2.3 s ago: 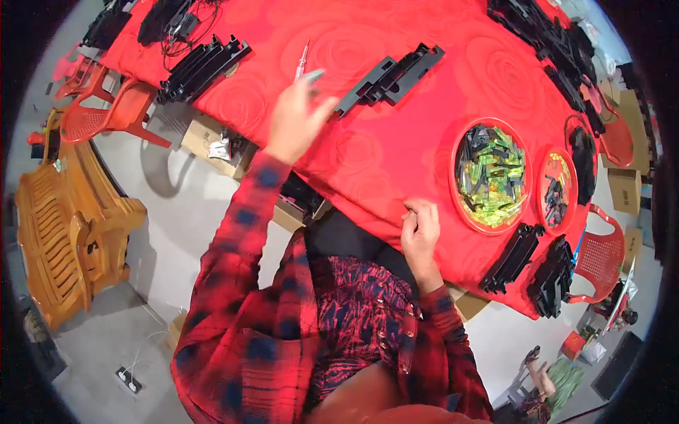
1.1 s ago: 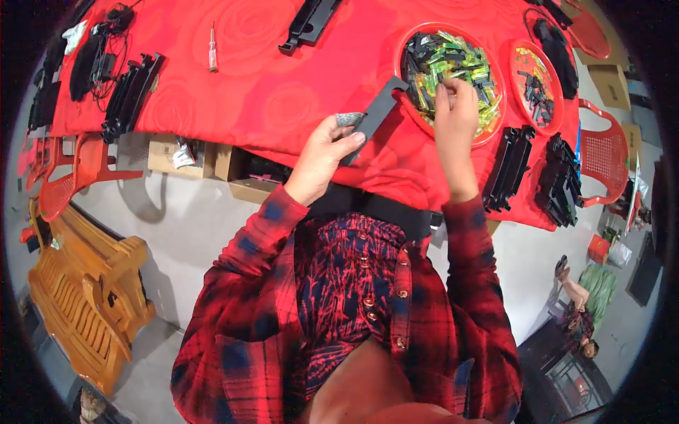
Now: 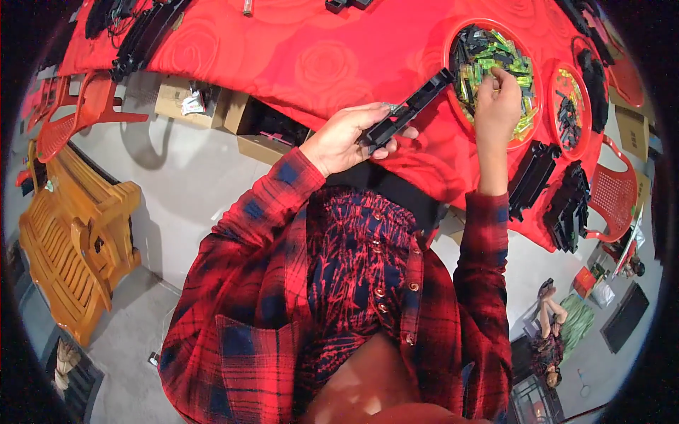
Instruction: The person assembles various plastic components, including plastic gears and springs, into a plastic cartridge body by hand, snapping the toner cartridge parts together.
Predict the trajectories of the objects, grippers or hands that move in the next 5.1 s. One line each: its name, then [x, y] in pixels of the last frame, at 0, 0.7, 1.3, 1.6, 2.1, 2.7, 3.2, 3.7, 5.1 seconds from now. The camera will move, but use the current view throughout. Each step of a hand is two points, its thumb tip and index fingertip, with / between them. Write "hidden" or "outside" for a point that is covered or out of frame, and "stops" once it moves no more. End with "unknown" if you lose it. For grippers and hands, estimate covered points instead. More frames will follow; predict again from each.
translucent yellow-green plastic insert: [491, 72] [408, 113] [403, 121] [401, 122] hidden hidden hidden hidden [401, 122]
left hand: [383, 104]/[408, 113] [386, 114]/[407, 121] [388, 115]/[407, 122] [389, 116]/[406, 119] [389, 117]/[405, 124] [394, 121]/[410, 107] [389, 116]/[407, 108] [394, 114]/[410, 106] [386, 107]/[409, 106]
right hand: [486, 77]/[493, 72] [421, 106]/[426, 100] [413, 111]/[416, 108] [412, 112]/[414, 108] [410, 122]/[410, 120] [407, 122]/[416, 111] [404, 120]/[414, 116] [402, 120]/[409, 114] [427, 120]/[406, 113]

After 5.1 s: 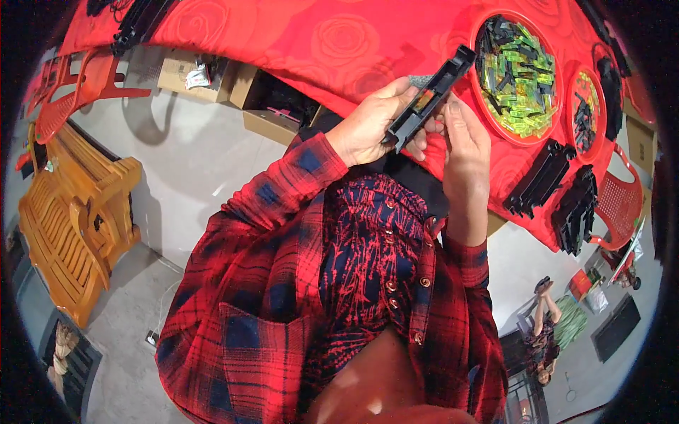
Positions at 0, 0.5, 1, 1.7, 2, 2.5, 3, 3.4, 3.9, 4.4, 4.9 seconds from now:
long black plastic housing: [431, 101] [438, 99] [442, 101] [440, 96] [432, 95] [427, 94] [429, 96] [423, 97] [427, 96] [425, 96] [420, 86]
left hand: [408, 86]/[432, 88] [417, 89]/[438, 83] [419, 90]/[440, 88] [417, 93]/[439, 94] [413, 91]/[435, 97] [405, 87]/[430, 92] [398, 92]/[414, 93] [395, 98]/[397, 78] [395, 97]/[393, 67] [398, 94]/[392, 67] [392, 75]/[397, 70]
right hand: [452, 103]/[430, 95] [459, 106]/[439, 94] [455, 109]/[440, 101] [445, 112]/[436, 94] [433, 103]/[431, 86] [436, 99]/[426, 84] [424, 97]/[423, 92] [414, 101]/[415, 85] [418, 102]/[414, 90] [405, 112]/[411, 90] [420, 109]/[424, 89]

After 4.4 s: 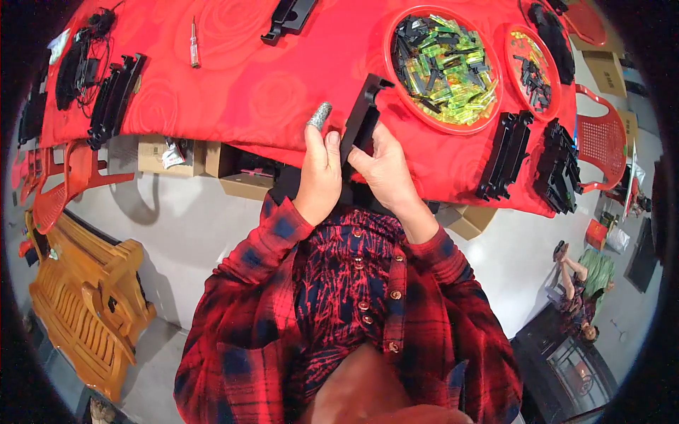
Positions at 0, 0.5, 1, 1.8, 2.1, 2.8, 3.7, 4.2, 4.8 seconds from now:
long black plastic housing: [361, 125] [355, 116] [353, 113] [356, 131] [357, 132] [352, 131] [346, 124] [345, 122] [352, 127]
small black plastic clip: hidden hidden hidden hidden hidden [429, 44] [393, 92] [381, 105] [366, 116]
left hand: [334, 133]/[324, 109] [326, 117]/[332, 109] [359, 132]/[350, 125] [357, 146]/[348, 119] [356, 148]/[348, 120] [351, 147]/[344, 120] [344, 136]/[335, 117] [340, 130]/[332, 122] [349, 124]/[359, 113]
right hand: [346, 146]/[347, 124] [361, 139]/[361, 118] [429, 38]/[428, 28] [404, 42]/[414, 26] [410, 46]/[415, 31] [430, 48]/[427, 46] [398, 94]/[397, 93] [386, 105]/[382, 107] [372, 119]/[371, 109]

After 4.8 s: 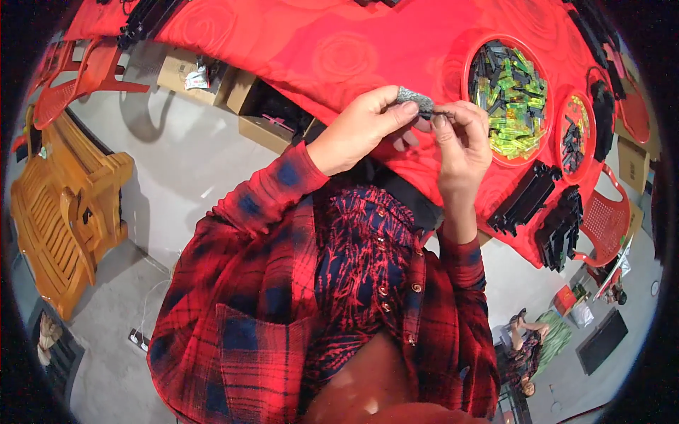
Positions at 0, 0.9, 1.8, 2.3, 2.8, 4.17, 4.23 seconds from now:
long black plastic housing: [418, 114] [418, 114] [396, 113] [393, 115] [401, 116] stops
small black plastic clip: [433, 112] [426, 117] [426, 114] [420, 115] [406, 114] stops
left hand: [415, 113]/[425, 105] [415, 116]/[421, 111] [381, 96]/[383, 81] [374, 104]/[376, 88] [379, 108]/[380, 95] [397, 114]/[389, 101] [398, 114]/[388, 101]
right hand: [438, 118]/[441, 108] [430, 126]/[434, 123] [444, 110]/[442, 114] [438, 106]/[437, 111] [422, 104]/[421, 110] [419, 109]/[423, 115] [423, 110]/[426, 114]

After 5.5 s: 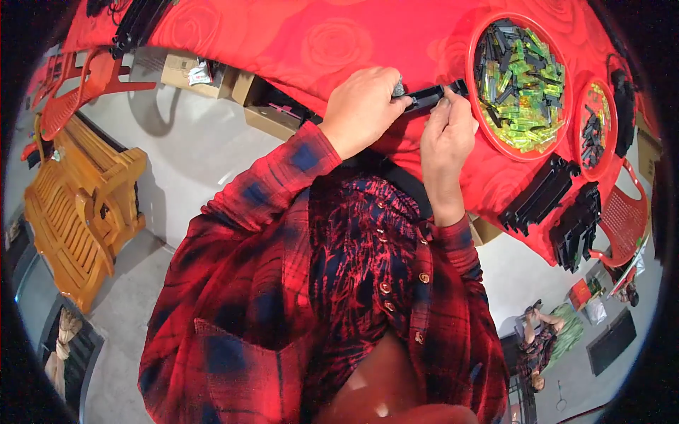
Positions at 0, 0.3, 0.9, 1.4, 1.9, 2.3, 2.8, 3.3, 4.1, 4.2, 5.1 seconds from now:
long black plastic housing: [416, 103] [412, 101] [410, 98] [405, 103] [408, 104] [411, 113] [423, 80] [395, 73] [421, 109] [415, 108] [423, 120]
left hand: [407, 102]/[389, 93] [405, 100]/[384, 93] [410, 95]/[383, 83] [404, 94]/[388, 85] [396, 109]/[387, 96] [396, 113]/[388, 95] [386, 88]/[379, 64] [390, 76]/[390, 75] [418, 113]/[413, 107] [420, 113]/[411, 102] [416, 126]/[413, 118]
right hand: [441, 102]/[444, 92] [438, 101]/[441, 91] [430, 101]/[437, 90] [432, 103]/[438, 88] [448, 111]/[450, 91] [441, 112]/[431, 85] [422, 116]/[444, 106] [388, 139]/[399, 102] [452, 95]/[459, 68] [446, 102]/[458, 73] [455, 111]/[466, 87]

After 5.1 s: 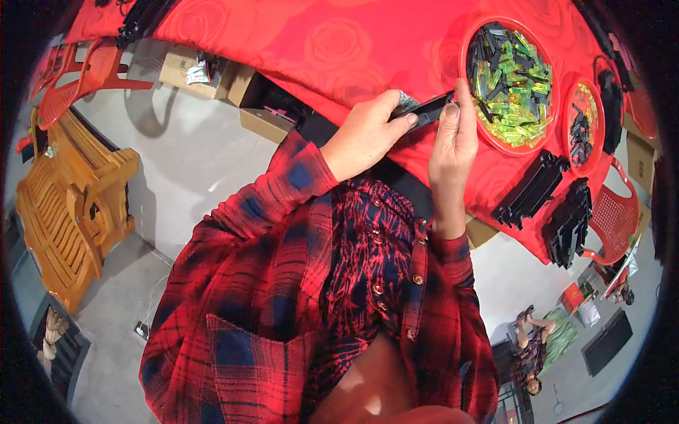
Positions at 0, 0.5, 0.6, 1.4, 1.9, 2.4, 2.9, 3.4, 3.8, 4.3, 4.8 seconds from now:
long black plastic housing: [418, 116] [413, 121] [414, 114] [423, 118] [396, 87] [406, 93] [399, 97] [404, 99] [411, 99] stops
translucent green plastic insert: hidden hidden hidden hidden hidden hidden [522, 49] [434, 96] [429, 98] stops
left hand: [412, 121]/[409, 114] [411, 124]/[399, 118] [412, 123]/[400, 117] [421, 126]/[408, 105] [399, 106]/[396, 74] [402, 106]/[402, 81] [398, 113]/[399, 77] [396, 100]/[393, 82] [404, 96]/[396, 80] stops
right hand: [449, 106]/[458, 84] [442, 113]/[451, 92] [440, 112]/[453, 90] [441, 120]/[455, 100] [482, 100]/[486, 86] [511, 56]/[517, 56] [509, 49]/[518, 56] [437, 99]/[443, 92] [430, 104]/[434, 96] [431, 103]/[432, 95] [424, 105]/[429, 96]

